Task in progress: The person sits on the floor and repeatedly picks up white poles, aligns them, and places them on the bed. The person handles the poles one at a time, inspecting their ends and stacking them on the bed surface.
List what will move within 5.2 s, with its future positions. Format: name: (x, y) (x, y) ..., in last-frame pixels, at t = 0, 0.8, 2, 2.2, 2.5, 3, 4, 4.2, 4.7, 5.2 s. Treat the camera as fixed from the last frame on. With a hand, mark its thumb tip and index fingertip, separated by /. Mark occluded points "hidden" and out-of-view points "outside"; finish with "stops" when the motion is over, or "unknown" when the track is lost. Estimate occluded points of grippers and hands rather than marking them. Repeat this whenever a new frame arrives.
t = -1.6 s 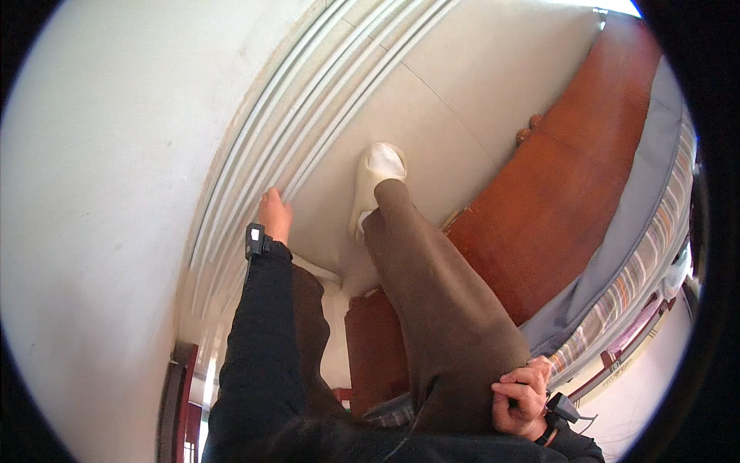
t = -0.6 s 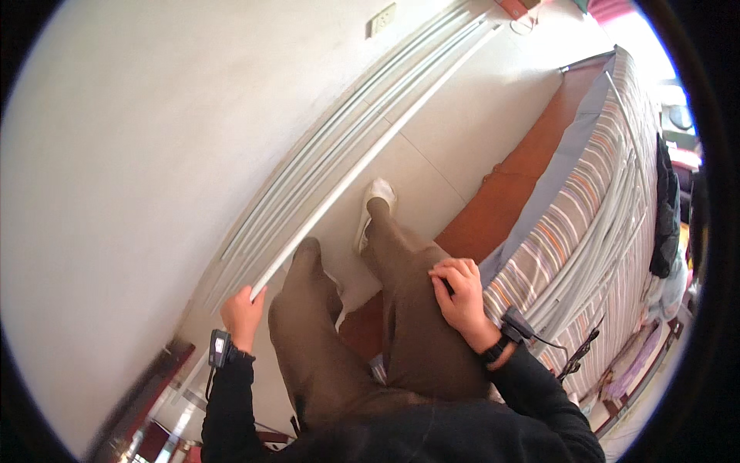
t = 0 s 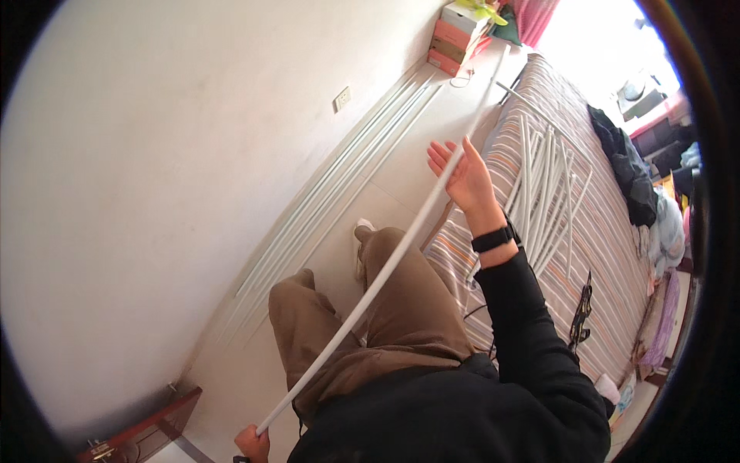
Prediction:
white folding sectional pole: (385, 271) (378, 282) (352, 297) (353, 293) (349, 291) (341, 286) (340, 283) (342, 284) (356, 273) (357, 269)
left hand: (264, 426)/(257, 432) (280, 397)/(260, 410) (274, 393)/(261, 395) (271, 392)/(260, 394) (267, 390)/(257, 393) (266, 392)/(258, 395) (268, 390)/(264, 393) (270, 391)/(262, 393) (274, 387)/(263, 386) (268, 385)/(260, 383)
right hand: (467, 141)/(446, 143) (490, 135)/(470, 160) (481, 127)/(466, 131) (477, 126)/(459, 133) (465, 134)/(449, 136) (441, 135)/(426, 140) (428, 140)/(420, 144) (425, 140)/(416, 145) (434, 155)/(422, 159) (475, 128)/(458, 133)

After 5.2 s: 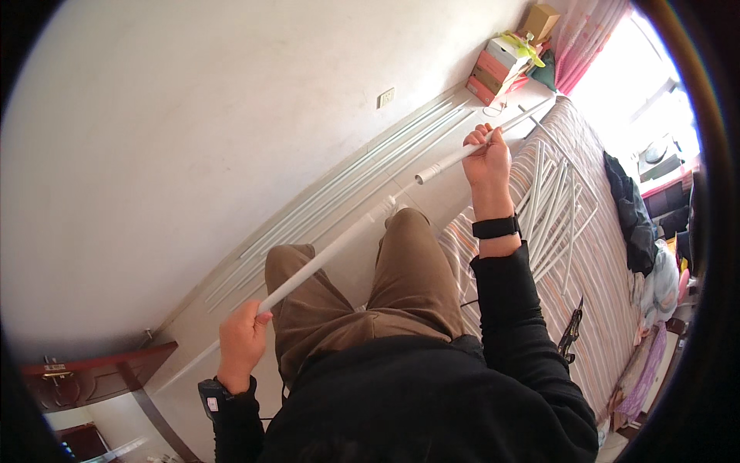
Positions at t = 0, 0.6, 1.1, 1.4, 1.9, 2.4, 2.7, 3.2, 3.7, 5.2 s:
white folding sectional pole: (386, 206) (379, 104) (388, 150) (377, 202) (347, 224) (372, 246) (355, 226) (361, 248) (373, 236) (366, 223)
left hand: (270, 310)/(261, 309) (266, 236)/(253, 215) (337, 232)/(324, 196) (268, 283)/(255, 276) (244, 284)/(227, 289) (279, 316)/(263, 322) (244, 293)/(230, 298) (273, 315)/(250, 325) (281, 315)/(267, 331) (290, 298)/(283, 302)
right hand: (496, 126)/(482, 125) (423, 147)/(384, 87) (432, 95)/(407, 97) (542, 91)/(524, 88) (523, 119)/(499, 140) (533, 105)/(515, 128) (506, 122)/(487, 133) (539, 108)/(519, 139) (530, 117)/(496, 114) (495, 106)/(473, 123)

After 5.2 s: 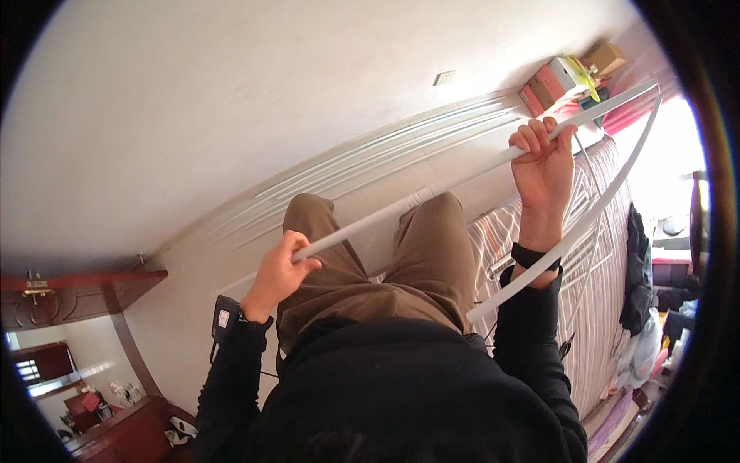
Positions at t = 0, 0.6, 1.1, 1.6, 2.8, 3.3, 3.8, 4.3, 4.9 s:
white folding sectional pole: (425, 194) (425, 190) (425, 191) (424, 190) (428, 178) (426, 171) (427, 168) (439, 168) (458, 171)
left hand: (315, 253)/(305, 255) (306, 245)/(300, 246) (309, 247)/(300, 244) (312, 249)/(307, 255) (276, 216)/(264, 217) (281, 219)/(265, 220) (291, 215)/(275, 210) (294, 217)/(281, 214) (284, 224)/(271, 219)

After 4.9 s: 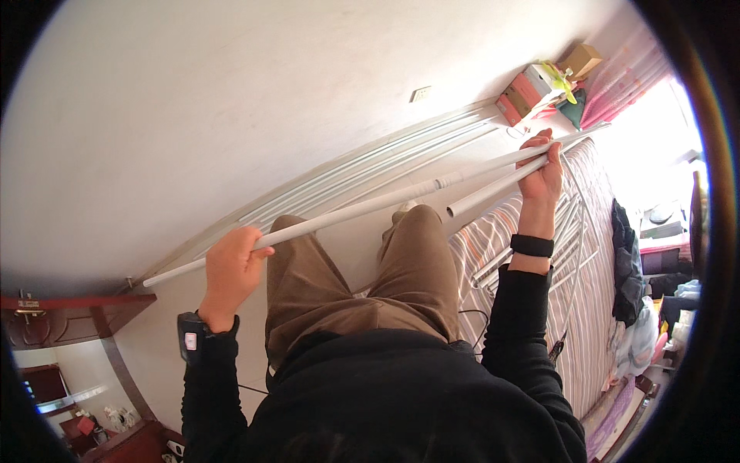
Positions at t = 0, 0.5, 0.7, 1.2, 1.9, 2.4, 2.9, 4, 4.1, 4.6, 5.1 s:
white folding sectional pole: (434, 186) (488, 106) (545, 172) (530, 91) (565, 251) (545, 275) (539, 274) (540, 277) stops
left hand: (268, 246)/(256, 242) (388, 161)/(355, 124) (457, 169)/(433, 114) (437, 70)/(414, 61) (486, 158)/(480, 152) (418, 189)/(419, 193) (404, 196)/(405, 201) (356, 183)/(358, 189) (352, 183)/(354, 189) stops
right hand: (560, 143)/(549, 131) (465, 109)/(455, 111) (434, 107)/(420, 116) (421, 138)/(402, 116) (537, 261)/(543, 260) (535, 288)/(542, 290) (531, 284)/(547, 289) (541, 290)/(548, 289) (542, 291)/(547, 288) (541, 292)/(545, 288) (542, 293)/(547, 281)

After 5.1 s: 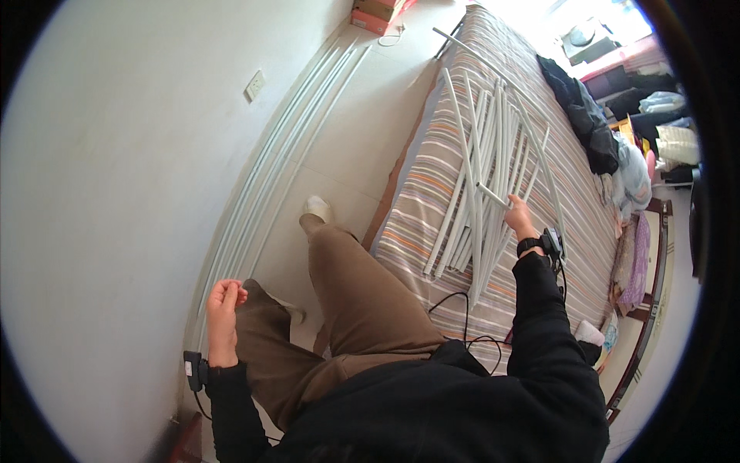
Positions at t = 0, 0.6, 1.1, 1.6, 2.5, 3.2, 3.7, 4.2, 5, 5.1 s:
white folding sectional pole: (297, 170) (297, 170) (297, 170) (260, 191) (126, 199) outside (240, 438) (253, 437) (256, 416) (253, 413)
left hand: (232, 282)/(239, 284) (224, 284)/(229, 287) (229, 333)/(225, 330) (226, 338)/(225, 335) (247, 294)/(225, 272) (249, 439)/(245, 443) (256, 429)/(250, 435) (266, 437)/(264, 442) (256, 438)/(250, 438) (249, 434)/(242, 436)
right hand: (511, 212)/(510, 194) (262, 179)/(253, 168) (287, 211)/(285, 204) (296, 214)/(298, 209) (247, 234)/(251, 230) (294, 129)/(276, 140) (349, 105)/(312, 168) (342, 111)/(308, 174) (369, 105)/(338, 162) (374, 106)/(344, 143)

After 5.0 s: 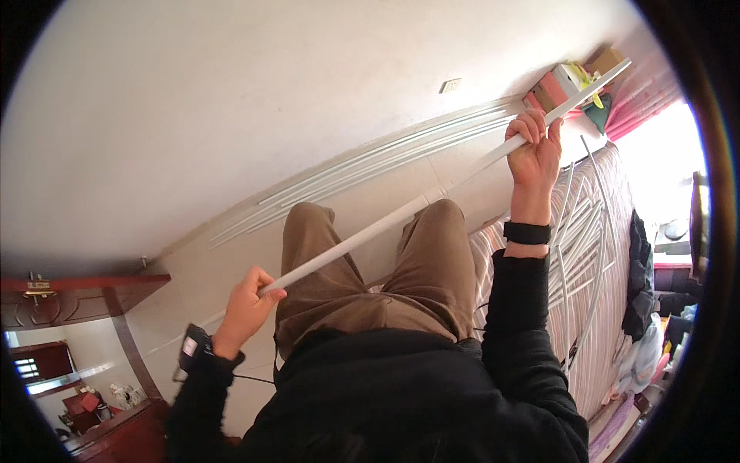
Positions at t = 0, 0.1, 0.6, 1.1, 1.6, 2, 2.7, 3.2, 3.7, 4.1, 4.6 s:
white folding sectional pole: (428, 199) (428, 196) (434, 210) (428, 208) (427, 207) (427, 207) (427, 200) (419, 199) (435, 137) (448, 147) (446, 197)
left hand: (285, 291)/(271, 290) (280, 283)/(269, 281) (294, 294)/(284, 292) (287, 291)/(281, 292) (285, 290)/(279, 289) (291, 296)/(282, 292) (290, 293)/(278, 293) (270, 286)/(267, 287) (280, 260)/(280, 258) (359, 207)/(352, 197) (412, 192)/(396, 199)
right hand: (563, 117)/(548, 123) (561, 122)/(547, 123) (553, 136)/(543, 136) (550, 135)/(538, 128) (543, 130)/(531, 128) (541, 129)/(530, 127) (540, 123)/(530, 118) (540, 122)/(530, 115) (486, 110)/(467, 109) (451, 140)/(448, 133) (558, 172)/(530, 139)

